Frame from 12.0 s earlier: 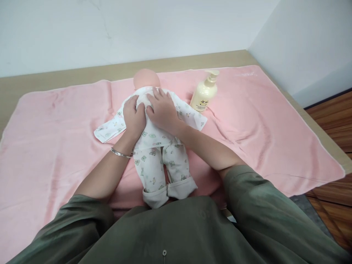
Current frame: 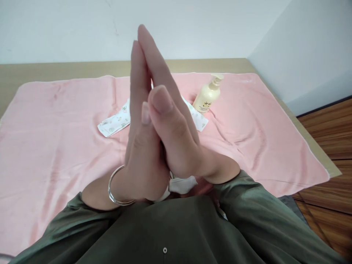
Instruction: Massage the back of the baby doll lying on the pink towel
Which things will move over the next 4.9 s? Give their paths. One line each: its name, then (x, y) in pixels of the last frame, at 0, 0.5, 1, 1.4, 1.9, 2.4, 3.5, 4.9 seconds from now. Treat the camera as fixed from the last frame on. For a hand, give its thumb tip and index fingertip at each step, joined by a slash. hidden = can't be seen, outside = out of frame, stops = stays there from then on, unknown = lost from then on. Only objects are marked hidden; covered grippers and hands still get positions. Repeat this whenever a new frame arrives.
baby doll in white patterned pajamas: hidden (167, 127) (160, 133) stops
right hand: (109, 139)/(89, 89) (92, 119)/(87, 69) (155, 94)/(149, 93) (153, 99)/(149, 94) (148, 114)/(146, 100) (150, 110)/(146, 98) (154, 101)/(147, 100) (151, 112)/(152, 98)

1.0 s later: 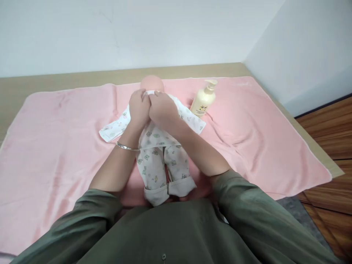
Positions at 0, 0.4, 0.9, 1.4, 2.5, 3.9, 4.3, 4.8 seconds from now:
left hand: (143, 92)/(146, 93) (144, 101)/(150, 102) (138, 104)/(143, 100) (139, 105)/(144, 100) (140, 106)/(145, 100) stops
right hand: (152, 100)/(147, 99) (151, 105)/(147, 100) (147, 119)/(144, 106) (148, 115)/(144, 104) (152, 107)/(145, 106) (149, 117)/(150, 104) (153, 106)/(159, 92) (152, 108)/(154, 95)

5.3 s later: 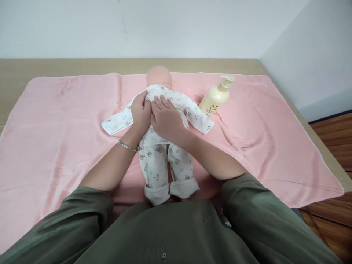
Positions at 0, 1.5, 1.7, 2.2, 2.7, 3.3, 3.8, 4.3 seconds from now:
left hand: (146, 101)/(148, 91) (155, 102)/(155, 107) (155, 102)/(156, 106) (160, 104)/(160, 107) (161, 100)/(158, 99) (153, 97)/(156, 100) (158, 102)/(158, 96) unknown
right hand: (154, 112)/(153, 99) (166, 98)/(166, 99) (166, 98)/(168, 97) (165, 96)/(167, 94) (164, 97)/(165, 94) (160, 102)/(161, 94) (163, 98)/(165, 89) (167, 99)/(165, 100)

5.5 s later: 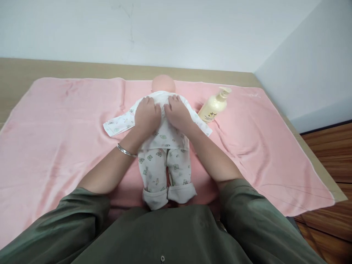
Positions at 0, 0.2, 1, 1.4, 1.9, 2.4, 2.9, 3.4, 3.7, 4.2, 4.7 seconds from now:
left hand: (157, 104)/(158, 105) (163, 108)/(164, 102) (155, 102)/(159, 104) (155, 103)/(156, 97) (161, 109)/(160, 99) (156, 103)/(158, 108) (154, 103)/(158, 104) (157, 101)/(159, 103) (162, 105)/(163, 101) (156, 104)/(161, 98) (153, 105)/(157, 96)
right hand: (167, 104)/(166, 102) (168, 103)/(168, 99) (161, 112)/(162, 100) (165, 105)/(168, 93) (163, 105)/(167, 94) (164, 105)/(166, 99) (160, 112)/(164, 98) (161, 111)/(164, 99) (166, 103)/(168, 93) (162, 110)/(162, 97) (170, 101)/(165, 89)

